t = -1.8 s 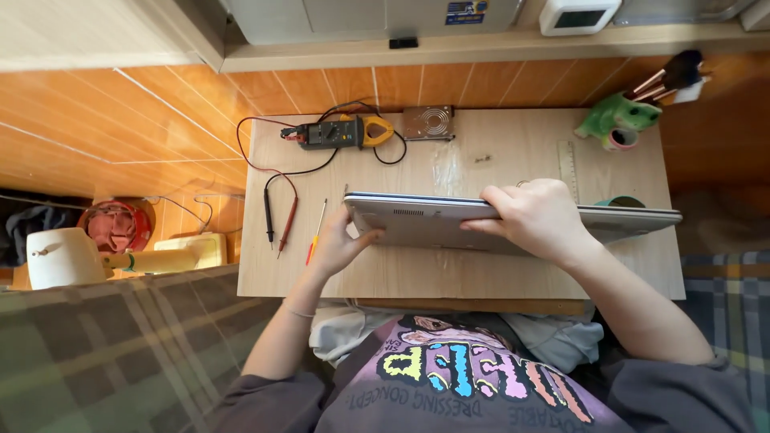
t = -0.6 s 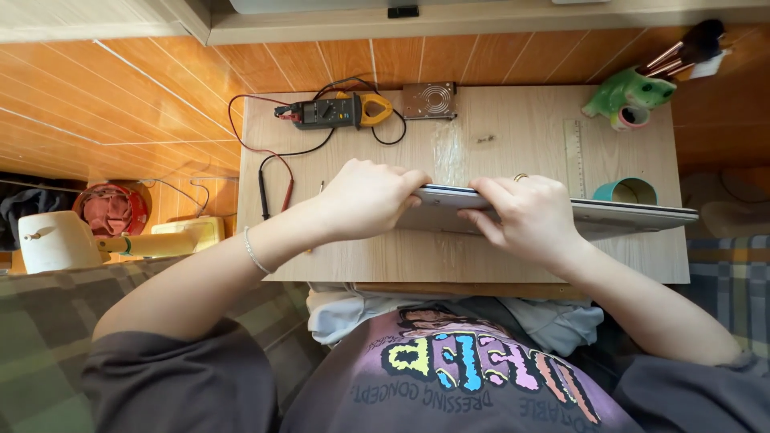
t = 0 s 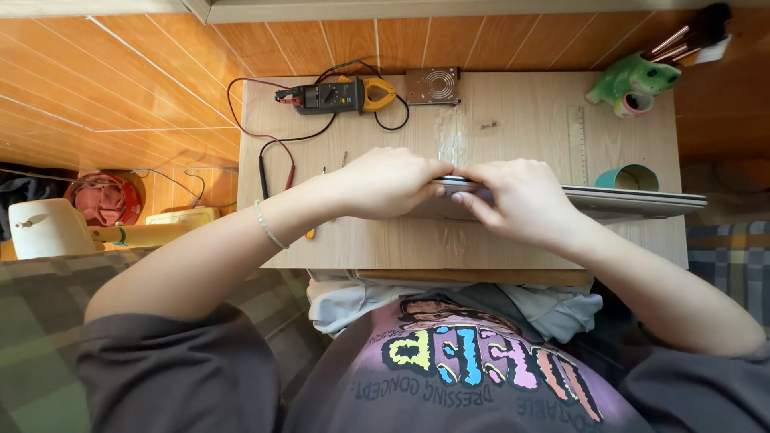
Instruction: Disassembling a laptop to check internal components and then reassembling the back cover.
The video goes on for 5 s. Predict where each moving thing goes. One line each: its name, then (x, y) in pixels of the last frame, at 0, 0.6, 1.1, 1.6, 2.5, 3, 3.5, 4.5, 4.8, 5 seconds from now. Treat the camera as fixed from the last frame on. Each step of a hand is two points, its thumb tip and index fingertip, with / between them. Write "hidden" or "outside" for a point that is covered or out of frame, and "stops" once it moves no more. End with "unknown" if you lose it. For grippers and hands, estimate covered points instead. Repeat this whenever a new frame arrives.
silver laptop: (517, 202) (518, 203) (515, 203) (505, 190) (495, 193) (608, 195) (542, 200) (540, 172) (552, 195) (562, 197)
left hand: (436, 191)/(449, 175) (437, 197)/(440, 183) (395, 200)/(401, 180) (473, 197)/(461, 170) (553, 215)/(543, 186) (480, 196)/(468, 166) (500, 103)/(466, 121) (554, 81)/(495, 112) (681, 136)/(603, 152) (697, 144)/(612, 157)
right hand: (461, 200)/(456, 176) (458, 203)/(456, 179) (457, 202)/(458, 179) (619, 201)/(658, 167) (620, 218)/(652, 194) (588, 186)/(674, 144) (494, 191)/(546, 143) (673, 187)/(710, 128) (681, 206)/(675, 163) (699, 206)/(691, 167)

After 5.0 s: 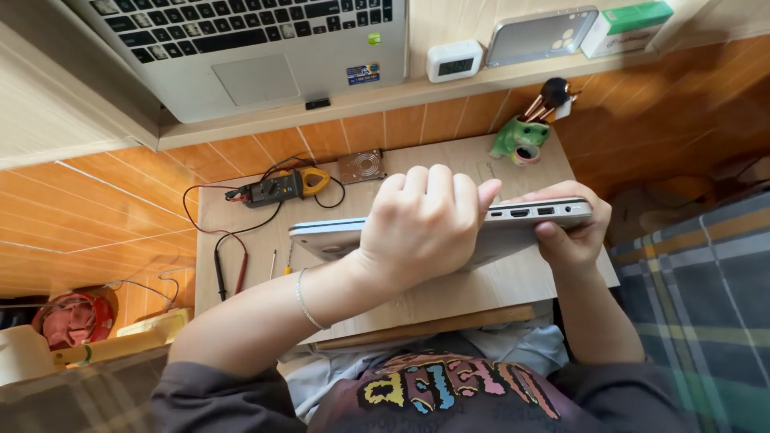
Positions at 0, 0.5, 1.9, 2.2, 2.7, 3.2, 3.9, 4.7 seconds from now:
silver laptop: (443, 238) (438, 232) (410, 266) (402, 273) (397, 275) (394, 265) (389, 279) (420, 299)
left hand: (493, 188)/(450, 205) (499, 230)/(479, 200) (233, 277)/(266, 265) (221, 262)/(258, 269) (218, 271)/(247, 270) (282, 283)/(263, 260) (290, 294)/(279, 268) (336, 295)/(309, 282)
right hand: (544, 227)/(537, 200) (577, 217)/(540, 185) (343, 283)/(357, 267) (333, 286)/(346, 269) (327, 287)/(346, 271) (410, 271)/(416, 237) (506, 280)/(509, 247) (497, 259)/(506, 257)

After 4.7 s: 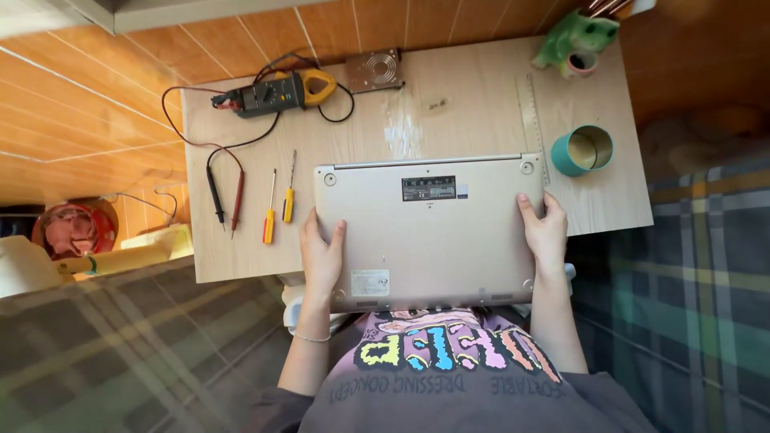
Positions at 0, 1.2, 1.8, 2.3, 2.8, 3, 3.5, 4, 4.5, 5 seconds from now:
silver laptop: (431, 231) (416, 192) stops
yellow and red screwdriver: (269, 219) (269, 219) (264, 221) (291, 207) (342, 168) (320, 185) (301, 190) (350, 116) (375, 87) (375, 89)
left hand: (342, 221)/(312, 207) (307, 200)/(291, 187) (261, 223)/(250, 207) (302, 203)/(293, 190) (350, 167)/(347, 155) (330, 184)/(325, 171) (307, 188)/(304, 174) (354, 106)/(354, 98) (367, 79)/(383, 46) (375, 85)/(374, 48)
right hand: (521, 193)/(530, 192) (495, 149)/(516, 142) (497, 153)/(518, 144) (523, 203)/(543, 194) unknown

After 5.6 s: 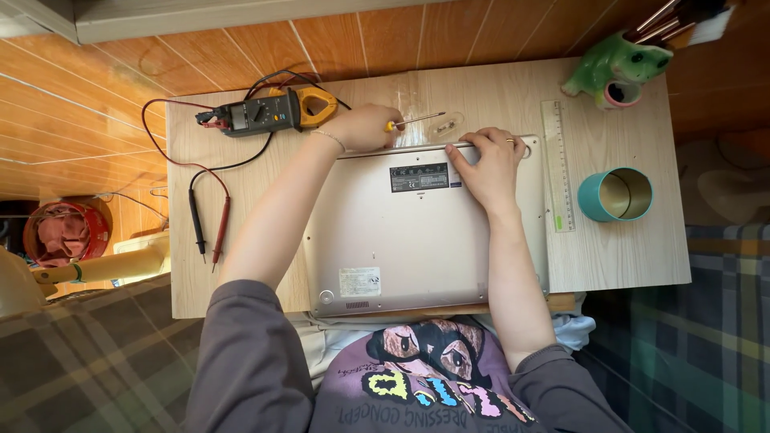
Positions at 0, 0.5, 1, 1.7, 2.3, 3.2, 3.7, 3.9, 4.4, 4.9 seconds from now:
yellow and red screwdriver: (392, 125) (284, 219) (303, 282) (297, 281) (302, 287) (341, 266) (347, 261) (347, 260) (349, 259) (340, 261)
small clear plastic screw container: (445, 126) (445, 126) (451, 124) (468, 133) (399, 220) (396, 226) stops
left hand: (390, 140)/(399, 127) (299, 202)/(301, 185) (312, 256)/(312, 242) (304, 256)/(306, 245) (306, 263)/(305, 250) (349, 273)/(342, 257) (354, 259)/(343, 255) (354, 258)/(343, 255) (356, 258)/(347, 255) (347, 261)/(339, 255)
right hand: (448, 149)/(464, 142) (454, 147)/(467, 140) (461, 133)/(466, 93) (460, 150)/(466, 124) (402, 237)/(404, 210) (399, 243)/(401, 216) stops

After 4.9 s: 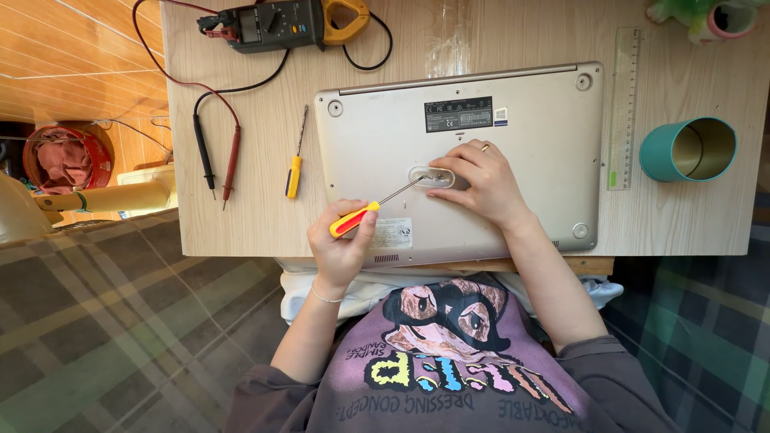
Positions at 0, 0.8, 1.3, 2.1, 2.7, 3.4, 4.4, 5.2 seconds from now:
yellow and red screwdriver: (366, 212) (278, 167) (286, 163) (294, 163) (273, 156) (256, 141) (264, 105) (277, 86)
small clear plastic screw container: (432, 178) (438, 173) (440, 174) (440, 174) (483, 85) (477, 22) stops
left hand: (373, 213)/(364, 206) (282, 166)/(272, 162) (292, 161)/(279, 157) (302, 161)/(287, 157) (281, 154)/(271, 150) (255, 133)/(253, 132) (274, 96)/(261, 102) (272, 73)/(260, 89)
right hand: (432, 195)/(436, 165) (437, 185)/(441, 157) (438, 187)/(441, 160) (439, 185)/(441, 162) (462, 98)/(471, 64) (447, 46)/(456, 5) (331, 113)/(320, 88) (334, 115)/(323, 90)

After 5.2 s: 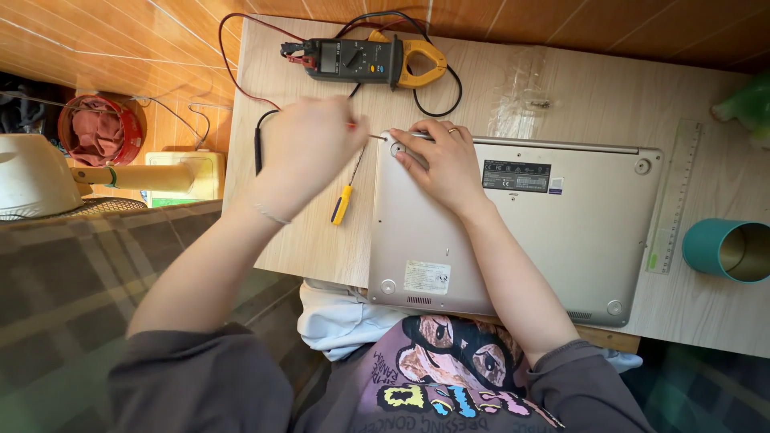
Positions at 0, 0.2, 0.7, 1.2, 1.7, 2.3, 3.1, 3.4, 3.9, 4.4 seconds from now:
yellow and red screwdriver: (356, 127) hidden hidden hidden (397, 125) (396, 130) hidden hidden (378, 124) hidden
left hand: (356, 116)/(339, 127) (391, 134)/(388, 130) (387, 137)/(384, 134) (397, 117)/(402, 112) (388, 104)/(391, 103) (382, 131)/(387, 128) (376, 131)/(369, 126) (391, 137)/(383, 131) (371, 110)/(357, 123) (378, 142)/(372, 133)
right hand: (398, 160)/(393, 136) (399, 161)/(403, 147) (398, 162)/(402, 147) (412, 149)/(408, 128) (414, 150)/(408, 127) (412, 154)/(408, 130) (412, 151)/(409, 132) (410, 149)/(407, 131) (407, 157)/(409, 133) (407, 156)/(405, 136)

